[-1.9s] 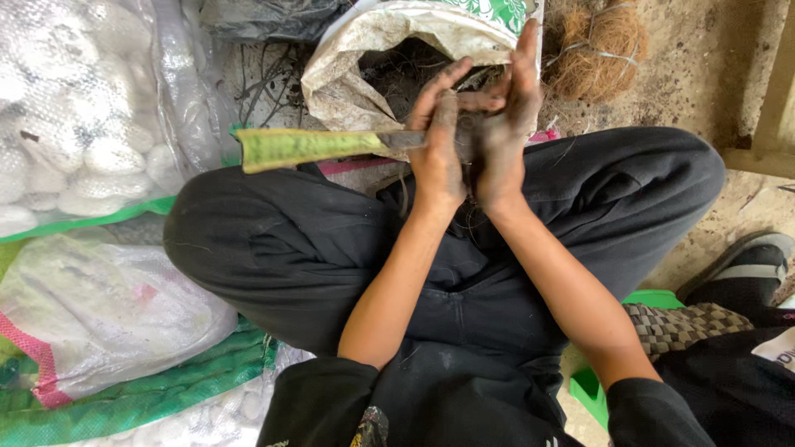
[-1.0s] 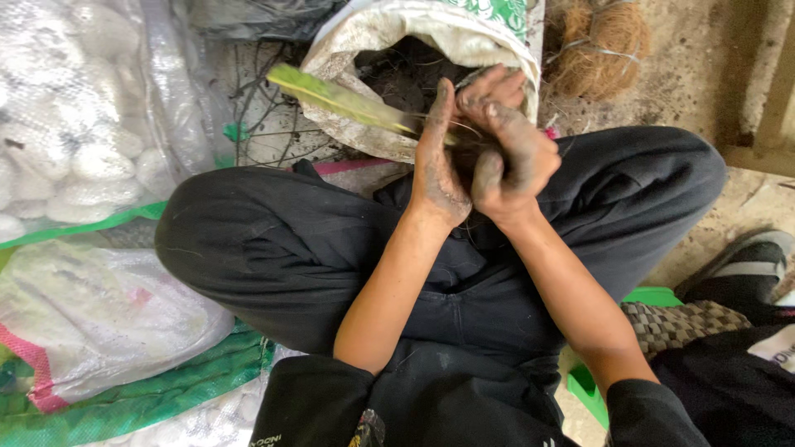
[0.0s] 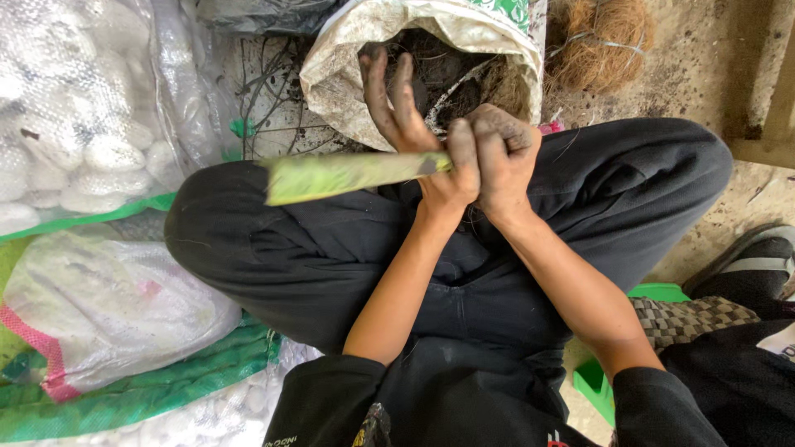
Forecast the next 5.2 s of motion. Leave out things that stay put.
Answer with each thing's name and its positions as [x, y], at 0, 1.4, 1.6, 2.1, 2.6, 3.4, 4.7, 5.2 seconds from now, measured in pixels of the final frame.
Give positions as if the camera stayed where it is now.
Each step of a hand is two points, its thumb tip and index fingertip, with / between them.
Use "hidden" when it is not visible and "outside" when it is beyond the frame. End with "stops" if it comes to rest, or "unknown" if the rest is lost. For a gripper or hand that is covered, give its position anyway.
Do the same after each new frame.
snake plant cutting with soil root ball: [416, 165] [367, 77] [395, 67] [442, 71] [395, 74] [387, 106] [405, 126] [426, 119]
left hand: [460, 122]/[405, 83] [395, 79]/[402, 58] [387, 79]/[424, 61] [458, 89]/[464, 79] [407, 80]/[430, 63] [425, 90]/[425, 95] [453, 93]/[462, 73] [479, 114]/[454, 66]
right hand: [484, 124]/[469, 144] [481, 98]/[462, 81] [484, 116]/[479, 100] [466, 113]/[487, 65] [454, 134]/[465, 91] [526, 123]/[509, 56] [520, 123]/[500, 57] [489, 119]/[451, 119]

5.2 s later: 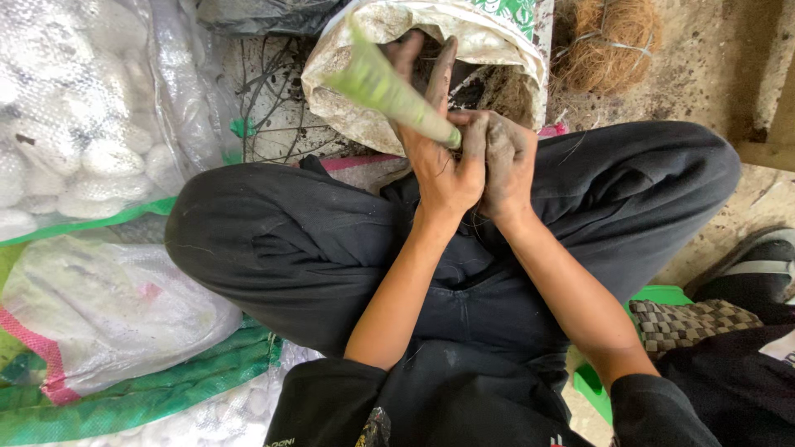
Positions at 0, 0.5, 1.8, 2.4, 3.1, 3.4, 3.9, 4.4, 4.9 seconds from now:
snake plant cutting with soil root ball: [429, 122] [406, 119] [400, 128] [421, 170] [407, 134] [432, 156] [408, 122] [402, 143] [414, 151]
left hand: [483, 117]/[457, 68] [447, 97]/[476, 82] [462, 97]/[487, 113] [470, 119]/[456, 72] [465, 98]/[490, 109] [480, 117]/[454, 61] [439, 102]/[474, 64] [435, 98]/[469, 117] [455, 116]/[484, 90]
right hand: [493, 123]/[454, 121] [496, 152]/[475, 96] [499, 127]/[505, 68] [483, 110]/[476, 140] [499, 112]/[509, 51] [505, 110]/[469, 116] [529, 160]/[506, 74] [507, 70]/[533, 26] [543, 84]/[487, 60]

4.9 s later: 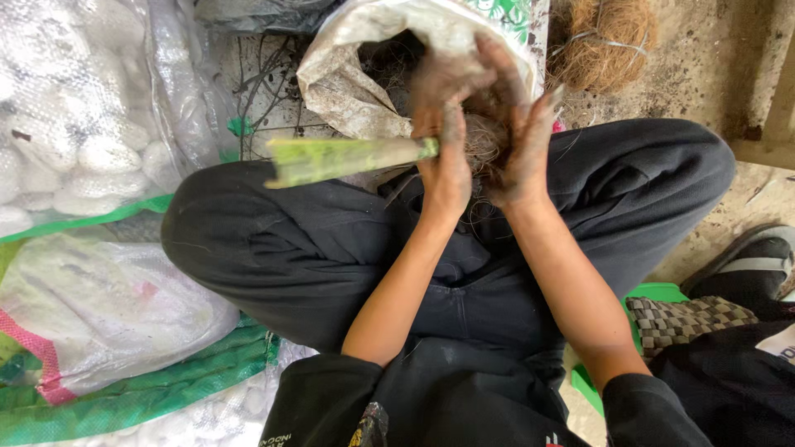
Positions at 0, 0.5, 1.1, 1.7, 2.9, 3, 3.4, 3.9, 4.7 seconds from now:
snake plant cutting with soil root ball: [412, 149] [399, 121] [401, 144] [403, 124] [407, 128] [404, 139] [446, 190] [354, 109] [353, 110]
left hand: [453, 114]/[482, 89] [439, 95]/[471, 61] [430, 116]/[439, 68] [420, 94]/[480, 72] [454, 105]/[484, 108] [466, 105]/[490, 125] [492, 114]/[482, 60] [394, 102]/[407, 75] [394, 98]/[383, 76]
right hand: [540, 82]/[484, 59] [488, 122]/[467, 110] [530, 129]/[485, 79] [465, 137]/[461, 128] [520, 151]/[505, 84] [499, 125]/[505, 71] [508, 107]/[482, 93] [480, 79]/[490, 52] [437, 110]/[429, 23]

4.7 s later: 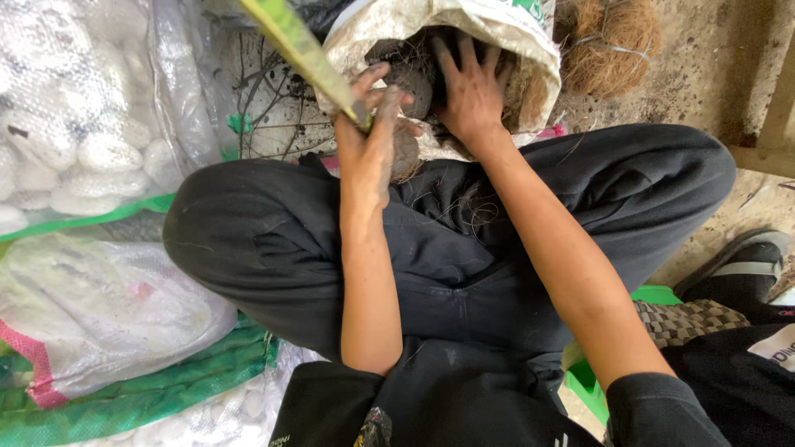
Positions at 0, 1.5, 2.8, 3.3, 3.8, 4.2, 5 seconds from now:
snake plant cutting with soil root ball: [354, 109] [422, 101] [382, 99] [382, 99] [393, 94] [389, 90] [416, 105]
left hand: [396, 98]/[385, 75] [469, 126]/[452, 106] [410, 107]/[402, 99] [414, 106]/[415, 113] [419, 102]/[412, 113] [412, 81]/[372, 79] [464, 114]/[427, 75]
right hand: [438, 111]/[432, 22] [482, 101]/[515, 62] [505, 76]/[507, 63] [456, 108]/[495, 65] [435, 122]/[470, 73] [444, 131]/[459, 75] [478, 102]/[491, 68]

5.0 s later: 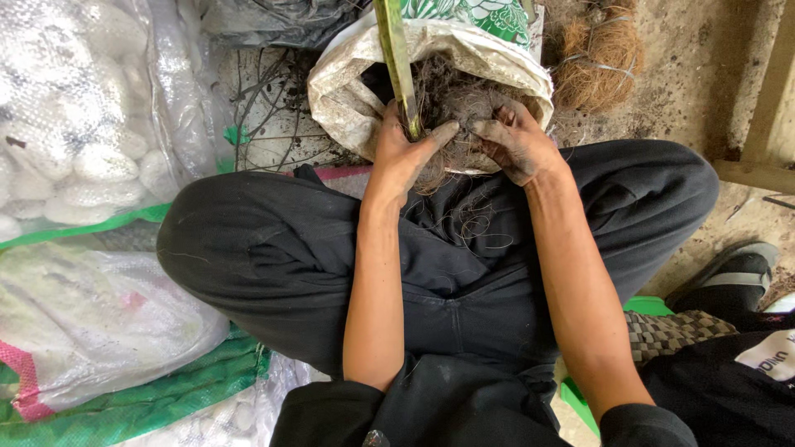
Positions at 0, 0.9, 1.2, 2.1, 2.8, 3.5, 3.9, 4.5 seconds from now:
left hand: [457, 127]/[422, 89] [459, 124]/[429, 78] [459, 118]/[442, 81] [453, 101]/[450, 99] [452, 117]/[424, 83] [460, 140]/[450, 109] [456, 138]/[454, 112] [450, 141]/[449, 108]
right hand: [471, 116]/[483, 83] [450, 152]/[452, 97] [448, 149]/[451, 85] [459, 119]/[461, 86] [451, 155]/[463, 86] [465, 140]/[463, 106] [473, 123]/[479, 91] [498, 114]/[470, 95]

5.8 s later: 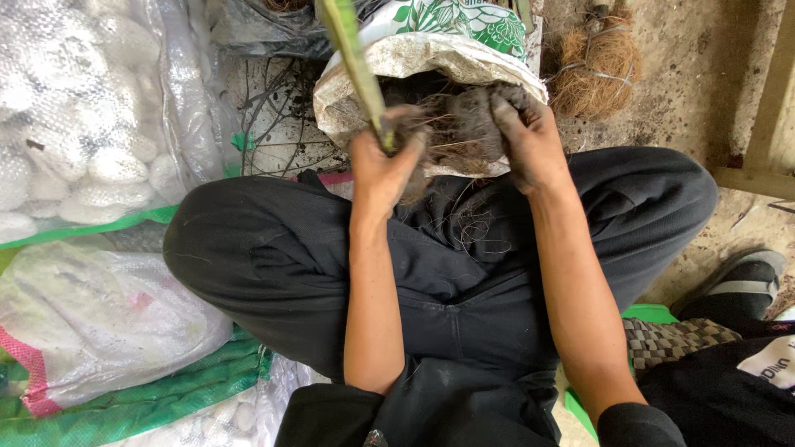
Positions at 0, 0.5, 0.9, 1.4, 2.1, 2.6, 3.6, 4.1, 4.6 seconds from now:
snake plant cutting with soil root ball: [383, 130] [373, 131] [424, 134] [432, 129] [396, 117] [419, 129] [406, 167] [387, 144] [415, 145]
left hand: [423, 139]/[419, 114] [412, 128]/[406, 97] [406, 134]/[448, 81] [395, 131]/[438, 91] [430, 119]/[423, 91] [454, 134]/[438, 86] [449, 138]/[469, 119] [433, 135]/[450, 123] [460, 143]/[473, 134]
right hand: [496, 98]/[490, 86] [471, 129]/[481, 92] [460, 135]/[453, 128] [462, 164]/[463, 164] [469, 148]/[465, 100] [466, 167]/[466, 118] [520, 138]/[498, 85] [531, 156]/[520, 79] [488, 144]/[496, 83]

